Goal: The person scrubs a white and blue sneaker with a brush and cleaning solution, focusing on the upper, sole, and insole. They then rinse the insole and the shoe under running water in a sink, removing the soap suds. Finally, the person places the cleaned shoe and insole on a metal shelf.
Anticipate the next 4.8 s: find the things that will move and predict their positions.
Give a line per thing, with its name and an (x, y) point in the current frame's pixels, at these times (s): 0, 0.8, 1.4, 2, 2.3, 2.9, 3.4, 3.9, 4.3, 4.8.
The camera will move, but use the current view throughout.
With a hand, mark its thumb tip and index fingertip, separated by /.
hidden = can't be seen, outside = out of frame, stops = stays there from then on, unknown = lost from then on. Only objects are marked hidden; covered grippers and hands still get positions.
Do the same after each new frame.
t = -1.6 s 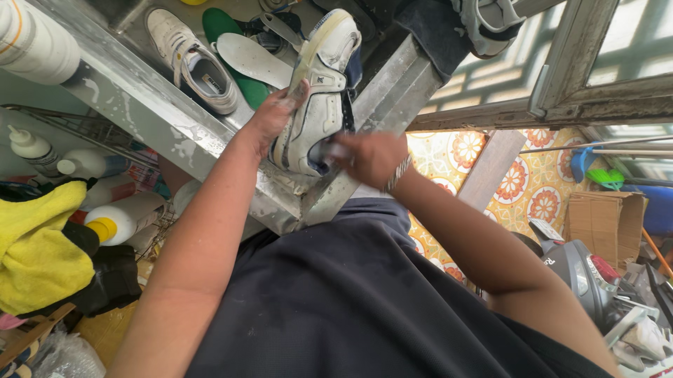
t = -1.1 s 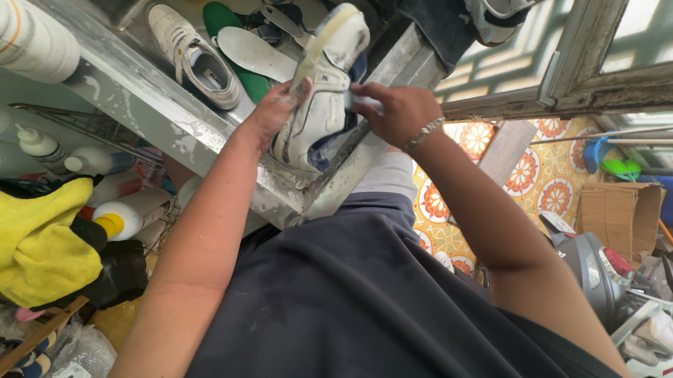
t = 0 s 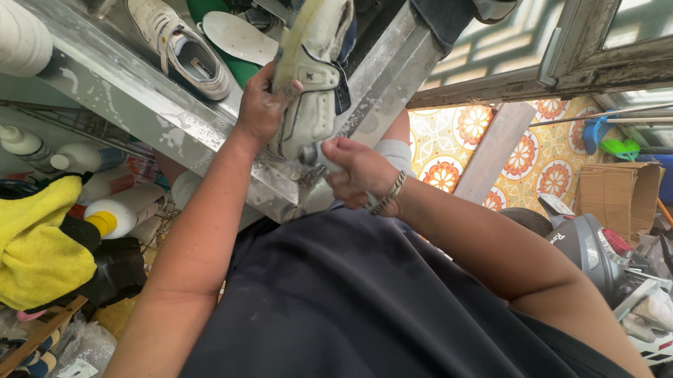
white and blue sneaker: (313, 76) (310, 82) (311, 79) (309, 79) (306, 83) (295, 73) (296, 68) (274, 54) (264, 40) (237, 17)
white scrub brush: (321, 155) (335, 131) (322, 132) (355, 89) (348, 88) (309, 137) (325, 103) (290, 91) (297, 106) (328, 74)
left hand: (301, 84)/(301, 68) (295, 71)/(309, 74) (292, 61)/(308, 73) (292, 62)/(309, 77) (289, 62)/(309, 85) (270, 53)/(299, 59) (263, 59)/(300, 63) (225, 59)/(275, 48) (214, 51)/(257, 33) (192, 27)/(238, 9)
right hand: (329, 145)/(326, 157) (339, 131)/(338, 111) (329, 137)/(326, 117) (349, 107)/(345, 88) (340, 97)/(343, 80) (302, 144)/(308, 128) (314, 112)/(320, 89) (289, 117)/(297, 91) (294, 118)/(299, 87) (342, 126)/(341, 72)

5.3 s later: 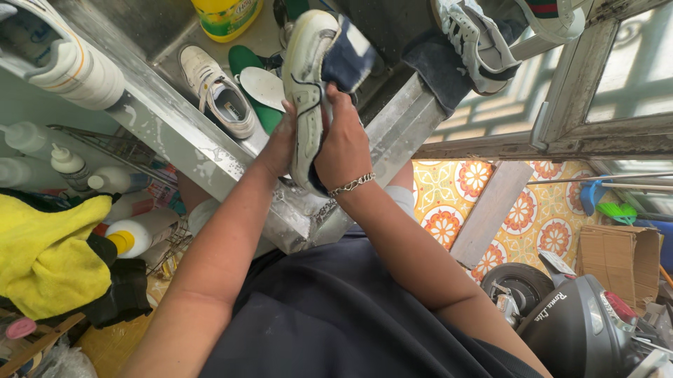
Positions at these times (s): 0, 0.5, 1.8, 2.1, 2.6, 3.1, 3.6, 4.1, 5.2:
white and blue sneaker: (318, 97) (299, 89) (289, 86) (306, 76) (341, 57) (332, 49) (338, 69) stops
white scrub brush: (342, 136) (330, 136) (349, 93) (341, 37) (357, 18) (339, 6) (300, 58) (292, 159) (357, 153)
white insole: (264, 88) (264, 88) (264, 88) (264, 88) (264, 88) (280, 69) (270, 66) (206, 161) (329, 177)
left hand: (281, 103)/(316, 101) (269, 84)/(309, 89) (244, 75)/(293, 71) (251, 60)/(275, 61) (298, 94)/(286, 93) (297, 94)/(288, 98) (263, 103)/(256, 86) (268, 221)/(224, 177) (336, 201)/(340, 181)
right hand: (322, 122)/(332, 86) (319, 137)/(325, 115) (320, 142)/(334, 127) (334, 97)/(327, 75) (360, 54)/(367, 44) (331, 31)/(350, 40) (307, 74)/(320, 72) (293, 161)/(295, 145) (364, 167)/(363, 153)

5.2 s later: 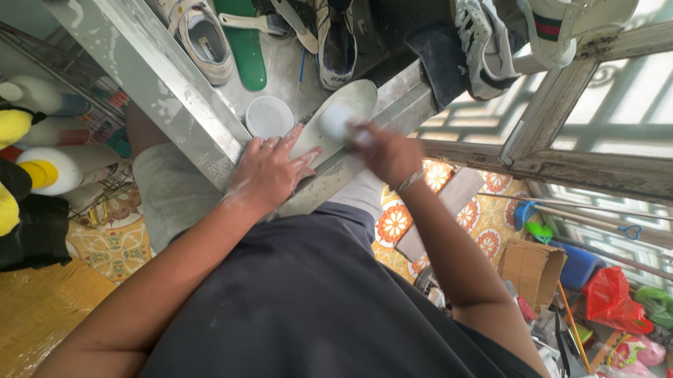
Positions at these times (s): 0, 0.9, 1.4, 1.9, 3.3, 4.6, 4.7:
white scrub brush: (345, 126) (330, 150) (337, 135) (373, 102) (322, 157) (366, 122) (367, 124)
white insole: (326, 128) (337, 117) (332, 121) (332, 128) (332, 119) (347, 132) (351, 134)
left hand: (312, 171)/(320, 151) (305, 171)/(297, 136) (309, 172)/(295, 121) (311, 173)/(290, 119) (302, 172)/(298, 122) (311, 175)/(317, 133) (315, 176)/(319, 132)
right hand: (348, 143)/(351, 127) (338, 161)/(336, 143) (347, 150)/(347, 131) (358, 131)/(368, 114) (339, 165)/(335, 146) (368, 137)/(374, 122) (369, 137)/(375, 122)

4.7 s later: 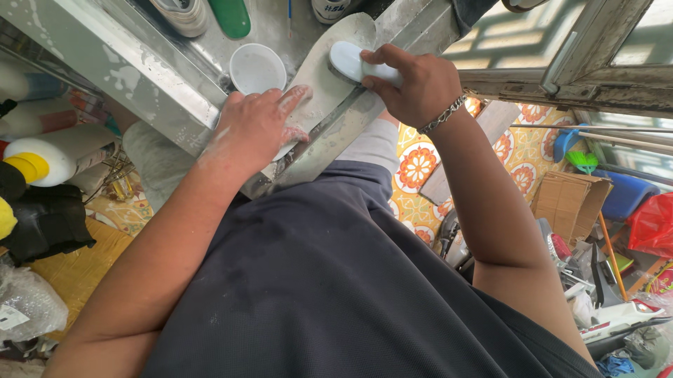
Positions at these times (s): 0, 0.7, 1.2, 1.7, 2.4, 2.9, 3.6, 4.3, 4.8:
white scrub brush: (361, 65) (362, 63) (362, 61) (363, 61) (414, 35) (374, 38) (373, 28) (368, 25) (367, 26)
white insole: (321, 82) (324, 78) (325, 78) (324, 77) (319, 77) (305, 95) stops
left hand: (308, 137)/(306, 84) (310, 135)/(308, 82) (309, 135)/(306, 91) (309, 134)/(305, 85) (307, 138)/(297, 57) (308, 136)/(298, 58) (309, 135)/(295, 57) (306, 130)/(301, 57) (306, 131)/(302, 58)
right hand: (365, 81)/(370, 60) (368, 81)/(372, 59) (369, 79)/(374, 57) (369, 79)/(373, 58) (380, 50)/(377, 62) (349, 18)/(349, 70) (347, 8)/(345, 50) (342, 7)/(340, 40) (337, 10)/(338, 39)

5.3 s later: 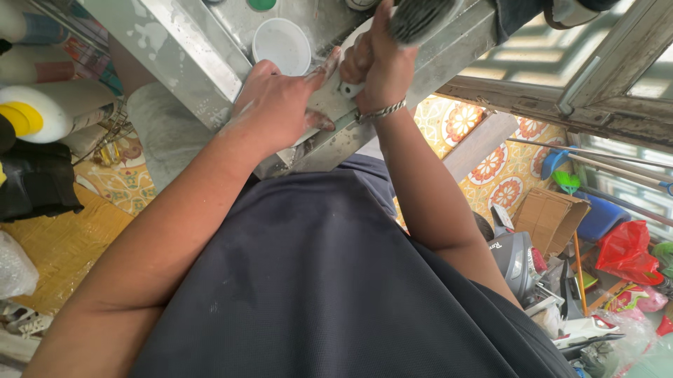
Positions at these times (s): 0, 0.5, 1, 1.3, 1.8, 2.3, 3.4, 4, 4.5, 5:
white scrub brush: (408, 29) (407, 30) (423, 22) (443, 13) (414, 28) (414, 27) (336, 102) (330, 104) (435, 9) (353, 74)
white insole: (331, 90) (331, 90) (342, 79) (351, 73) (334, 83) (333, 84) (365, 57) (368, 63) (355, 63) (369, 50)
left hand: (330, 122)/(336, 49) (328, 121)/(336, 46) (341, 117)/(344, 59) (326, 124)/(323, 82) (333, 116)/(323, 75) (328, 119)/(317, 79) (329, 122)/(317, 53) (306, 125)/(311, 43) (307, 127)/(313, 53) (315, 108)/(308, 73)
right hand: (383, 5)/(376, 41) (386, 7)/(379, 50) outside/(392, 27) outside/(413, 22) (389, 5)/(380, 44) (386, 5)/(380, 45) (357, 113)/(363, 88) (351, 119)/(357, 88) (406, 34)/(424, 21) (365, 89)/(382, 66)

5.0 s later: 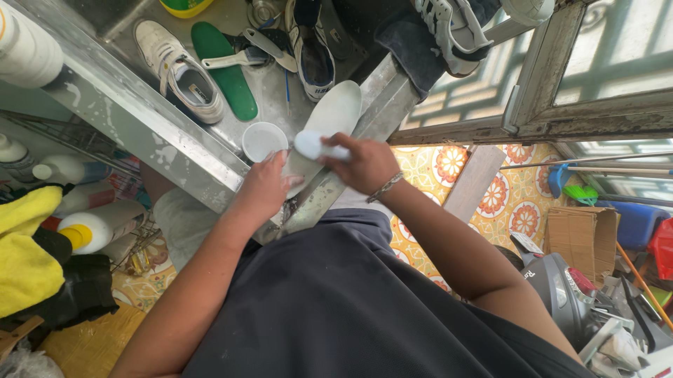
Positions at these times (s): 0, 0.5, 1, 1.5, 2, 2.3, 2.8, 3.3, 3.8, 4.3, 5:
white scrub brush: (320, 147) (332, 136) (363, 95) (353, 112) (345, 123) (338, 131) (338, 125) (321, 61) (244, 70) (244, 70) hidden
white insole: (325, 128) (269, 128) (295, 137) (319, 144) (316, 144) (314, 145) (313, 144) (287, 119) (276, 53) (287, 50) (273, 45)
left hand: (298, 179)/(287, 156) (290, 148)/(286, 139) (253, 142)/(227, 117) (298, 184)/(320, 155) (298, 188)/(316, 156) (295, 184)/(314, 159) (295, 181)/(306, 154) (244, 131)/(238, 109) outside outside (257, 10)/(260, 18)
right hand: (330, 155)/(338, 135) (313, 161)/(323, 148) (358, 121)/(358, 104) (353, 131)/(354, 110) (349, 126)/(354, 111) (345, 134)/(354, 113) (337, 139)/(342, 119) (323, 72)/(323, 41) (276, 50)/(276, 30) (283, 32)/(285, 9) (272, 17)/(280, 29)

